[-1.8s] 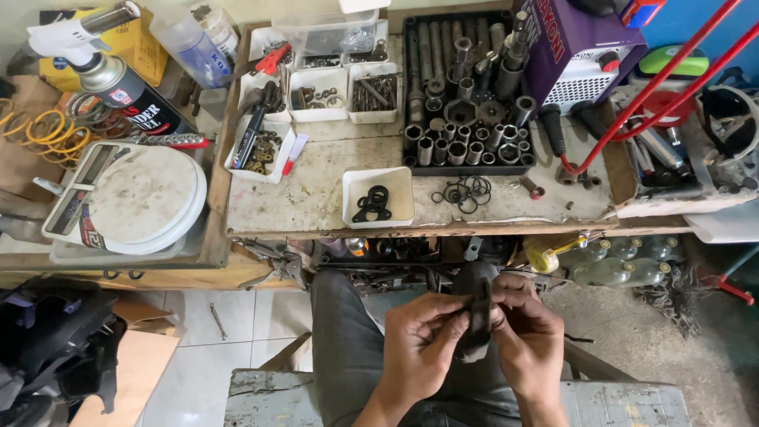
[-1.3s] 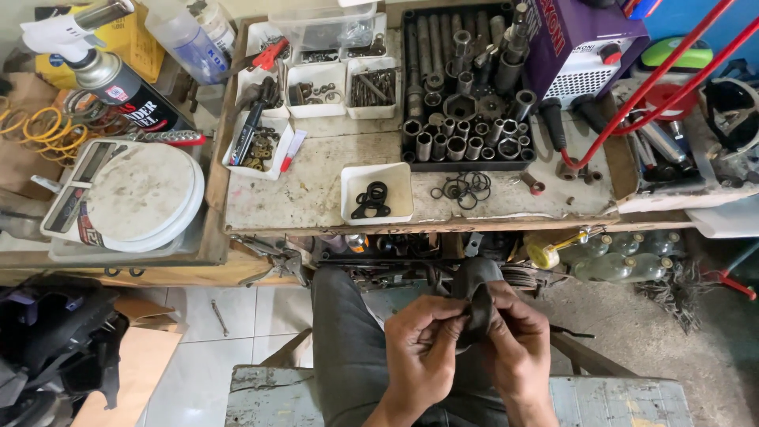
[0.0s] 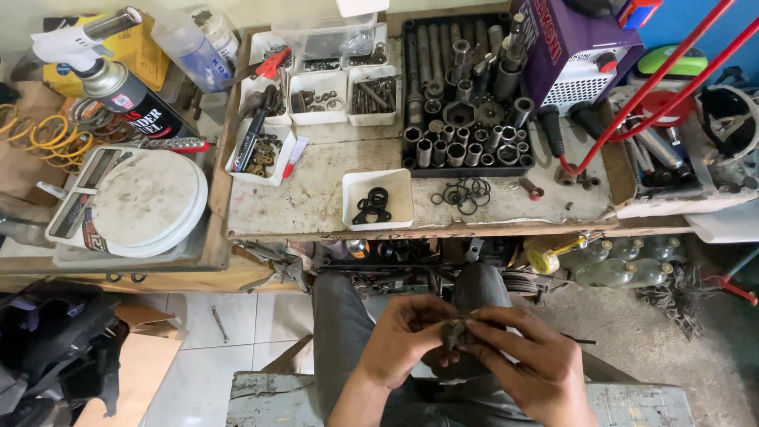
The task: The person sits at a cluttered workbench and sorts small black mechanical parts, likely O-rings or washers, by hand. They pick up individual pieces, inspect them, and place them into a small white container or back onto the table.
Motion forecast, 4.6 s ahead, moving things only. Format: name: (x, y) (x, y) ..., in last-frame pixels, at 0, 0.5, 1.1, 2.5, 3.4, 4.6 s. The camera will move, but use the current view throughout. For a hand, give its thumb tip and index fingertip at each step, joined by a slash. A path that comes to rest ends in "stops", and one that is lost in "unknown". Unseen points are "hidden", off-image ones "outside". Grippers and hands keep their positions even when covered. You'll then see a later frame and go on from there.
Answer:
dark grey cloth rag: (457, 350) (457, 358) (453, 357) (466, 352) (469, 318) (471, 308)
thick black rubber seal: (452, 333) (452, 351) (450, 343) hidden hidden hidden
left hand: (454, 329)/(459, 324) (449, 352)/(458, 343) (447, 344)/(447, 352) (459, 336)/(464, 322) (469, 326)/(465, 321) (462, 305)/(463, 295)
right hand: (478, 353)/(471, 326) (471, 365)/(457, 339) (462, 360)/(449, 327) (486, 344)/(469, 326) (485, 333)/(476, 319) (498, 305)/(482, 301)

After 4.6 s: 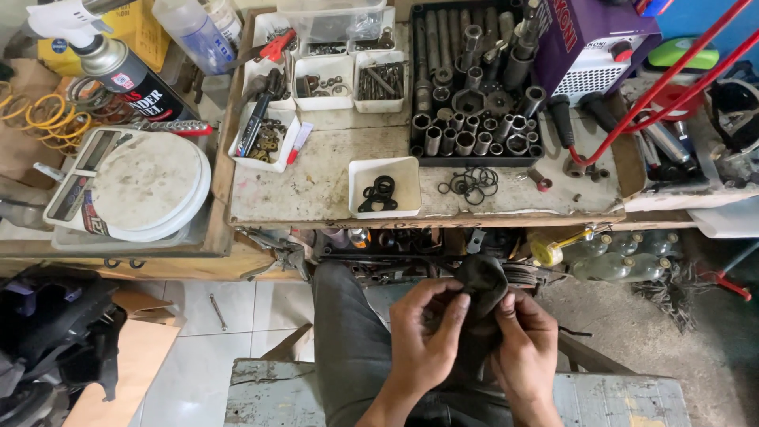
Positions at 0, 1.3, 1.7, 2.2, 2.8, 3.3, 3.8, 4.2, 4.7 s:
dark grey cloth rag: (479, 302) (464, 295) (457, 295) (461, 317) (469, 311) (496, 301) (512, 305) (509, 297) (519, 294)
thick black rubber seal: hidden hidden hidden (430, 277) (402, 171) stops
left hand: (471, 300)/(472, 290) (455, 296)/(455, 288) (461, 312)/(458, 311) (432, 286)/(429, 279) (413, 202)/(385, 178) (481, 221)/(497, 190) (482, 187)/(488, 187) (485, 192)/(488, 188) (483, 181)/(496, 165)
right hand: (505, 299)/(489, 295) (468, 298)/(461, 284) (480, 306)/(461, 284) (471, 301)/(459, 291) (488, 301)/(480, 290) (508, 302)/(503, 292) (527, 296)/(520, 286) (528, 293)/(522, 283) (537, 291)/(532, 281)

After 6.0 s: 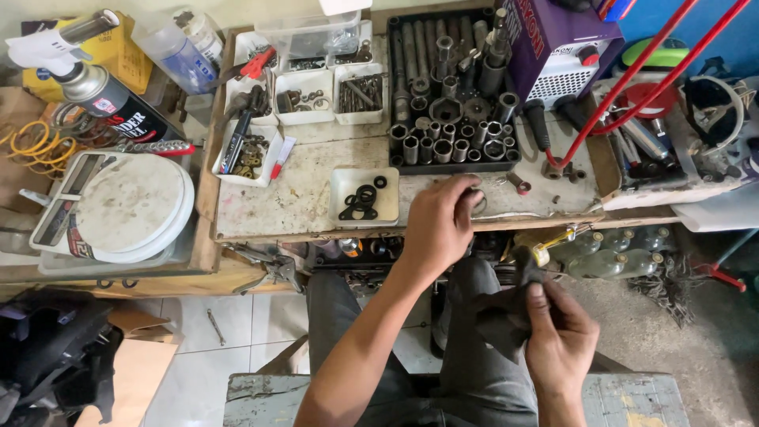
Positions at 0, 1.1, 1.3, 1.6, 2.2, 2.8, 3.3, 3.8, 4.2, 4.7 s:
dark grey cloth rag: (510, 306) (511, 276) (501, 277) (494, 297) (500, 284) (478, 231) (453, 278) (460, 293) (463, 302) (489, 305)
black O-ring: (476, 202) (499, 256) (496, 255) (495, 256) (466, 221) (445, 256) (444, 262) (444, 275) (448, 276) (469, 289)
thin wire ring: hidden hidden hidden hidden (525, 220) (480, 175) stops
left hand: (475, 197)/(479, 183) (493, 261)/(494, 240) (494, 259)/(496, 238) (489, 259)/(498, 241) (474, 229)/(471, 211) (442, 251)/(445, 240) (443, 277)/(445, 240) (445, 289)/(442, 256) (444, 286)/(439, 253) (467, 300)/(470, 291)
right hand: (534, 293)/(539, 274) (525, 276)/(534, 264) (515, 286)/(521, 268) (520, 284)/(520, 269) (526, 259)/(530, 247) (504, 207)/(502, 210) (458, 276)/(456, 257) (462, 297)/(463, 276) (464, 302)/(470, 284) (485, 303)/(488, 266)

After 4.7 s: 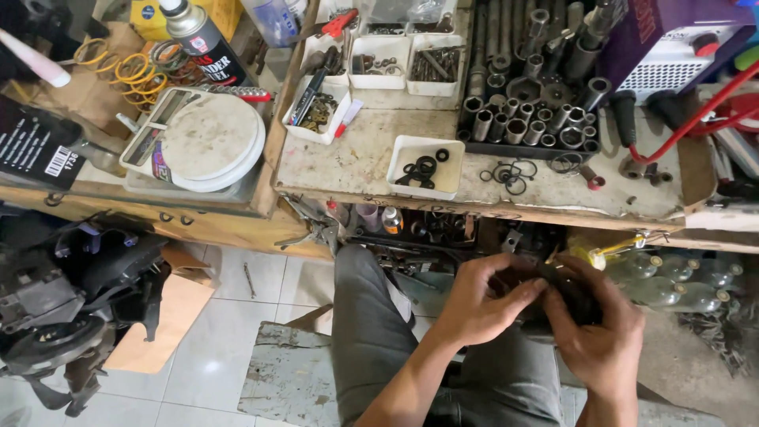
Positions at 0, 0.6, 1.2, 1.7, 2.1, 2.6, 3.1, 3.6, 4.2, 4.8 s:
dark grey cloth rag: (557, 299) (538, 300) (548, 279) (530, 291) (531, 286) (537, 290) (554, 286) (539, 288) stops
black O-ring: (540, 279) (533, 273) (526, 259) (526, 258) (526, 257) (526, 256) hidden hidden (532, 256) hidden
left hand: (537, 289)/(540, 280) (534, 279)/(539, 272) (512, 266)/(527, 250) (512, 274)/(524, 263) (513, 274)/(518, 269) (520, 262)/(523, 255) (519, 274)/(539, 244) (518, 260)/(529, 233) (530, 264)/(526, 234) (527, 262)/(523, 250)
right hand: (552, 297)/(565, 260) (543, 291)/(545, 277) (541, 278)/(544, 251) (538, 280)/(539, 263) (535, 282)/(535, 257) (531, 276)/(530, 264) (540, 286)/(539, 260) (534, 279)/(540, 263) (539, 283)/(546, 265) (543, 275)/(549, 259)

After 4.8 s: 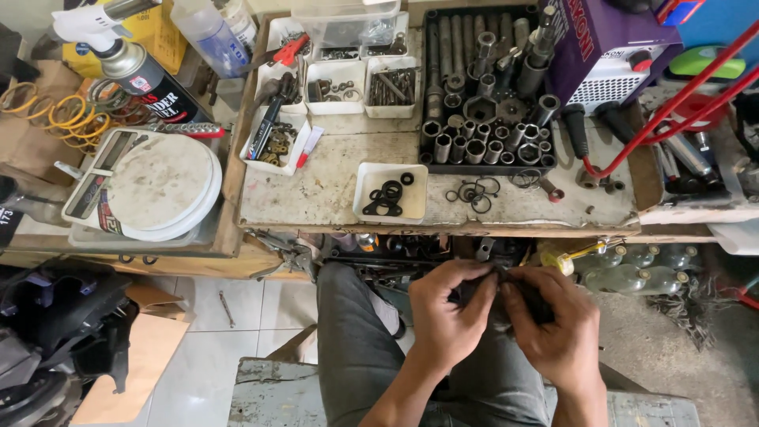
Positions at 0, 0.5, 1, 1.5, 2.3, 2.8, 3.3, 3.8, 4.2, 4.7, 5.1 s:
left hand: (493, 282)/(488, 271) (484, 283)/(484, 257) (486, 288)/(484, 260) (485, 282)/(482, 261) (487, 288)/(486, 267) (494, 295)/(493, 263) (476, 286)/(473, 266) (493, 291)/(487, 257) (490, 289)/(480, 257) (490, 290)/(489, 271) (487, 289)/(484, 266)
right hand: (511, 292)/(514, 275) (504, 298)/(507, 274) (504, 296)/(508, 274) (502, 294)/(507, 275) (507, 302)/(514, 283) (511, 304)/(512, 281) (494, 299)/(497, 277) (514, 297)/(514, 278) (508, 300)/(512, 279) (513, 297)/(513, 279) (505, 298)/(503, 273)

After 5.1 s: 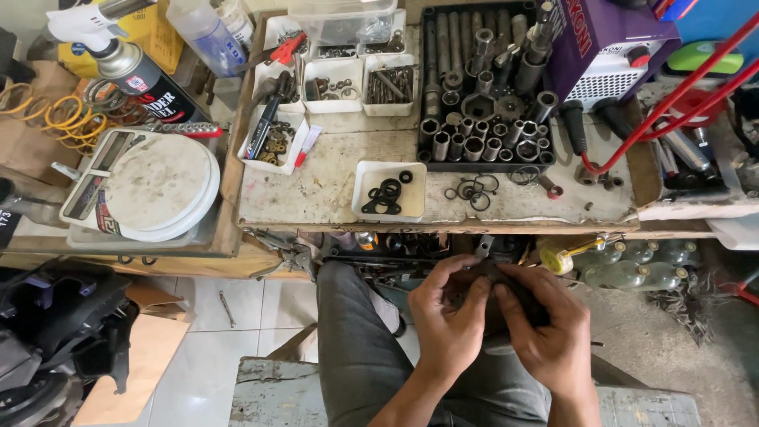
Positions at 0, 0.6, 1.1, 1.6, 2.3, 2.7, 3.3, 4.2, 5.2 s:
left hand: (485, 286)/(481, 263) (490, 291)/(491, 266) (486, 283)/(471, 255) (498, 291)/(492, 251) (486, 278)/(477, 250) (491, 286)/(479, 244) (477, 280)/(461, 249) (481, 280)/(457, 245) (482, 288)/(472, 246)

